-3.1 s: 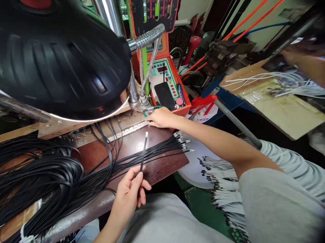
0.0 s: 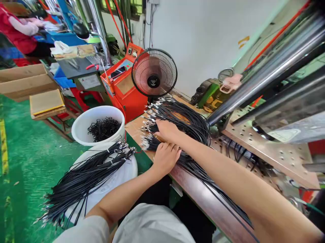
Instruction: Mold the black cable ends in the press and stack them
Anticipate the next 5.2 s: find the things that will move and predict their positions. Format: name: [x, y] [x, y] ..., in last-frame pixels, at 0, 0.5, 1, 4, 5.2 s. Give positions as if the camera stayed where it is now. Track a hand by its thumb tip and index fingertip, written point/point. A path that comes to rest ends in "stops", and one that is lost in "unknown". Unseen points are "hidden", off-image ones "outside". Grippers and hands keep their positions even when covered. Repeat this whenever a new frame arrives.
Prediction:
tied bundle of black cables: [188, 132] [176, 106] hidden [185, 186] [195, 186]
left hand: [179, 151]/[177, 149] [176, 137]/[171, 138] unknown
right hand: [156, 133]/[157, 124] [159, 62]/[160, 65] unknown

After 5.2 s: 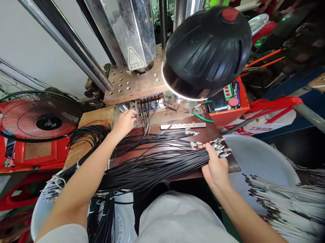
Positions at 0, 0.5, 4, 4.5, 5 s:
tied bundle of black cables: [150, 169] [150, 168] [146, 156] [134, 156] [134, 156]
left hand: [137, 121]/[139, 120] [158, 143]/[162, 136] unknown
right hand: [206, 143]/[208, 145] [208, 144]/[210, 143] [185, 168]/[187, 150] [221, 125]/[213, 122] [216, 116]/[211, 118]

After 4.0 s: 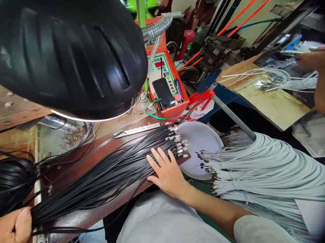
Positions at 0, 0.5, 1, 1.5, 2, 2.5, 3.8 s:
tied bundle of black cables: [102, 179] [82, 189] stops
slotted metal jig bar: [137, 130] [137, 130] [137, 130] [128, 133] [136, 131] stops
single flat black cable: hidden hidden [153, 136] [128, 146] [124, 149] stops
right hand: [147, 176]/[146, 156] [170, 123]/[164, 120] [164, 116]/[160, 118] [133, 130]/[128, 128] [146, 122]/[141, 121] [171, 122]/[169, 124] [172, 121]/[169, 122]

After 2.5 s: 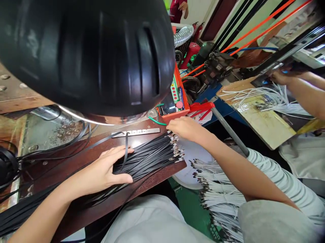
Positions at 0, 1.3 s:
left hand: [130, 177]/[132, 151] [86, 143]/[89, 136]

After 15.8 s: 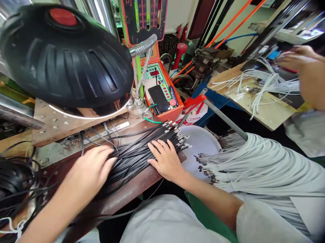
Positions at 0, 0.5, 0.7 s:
right hand: [148, 160]/[148, 145] [164, 141]/[162, 135] [175, 121]/[176, 115]

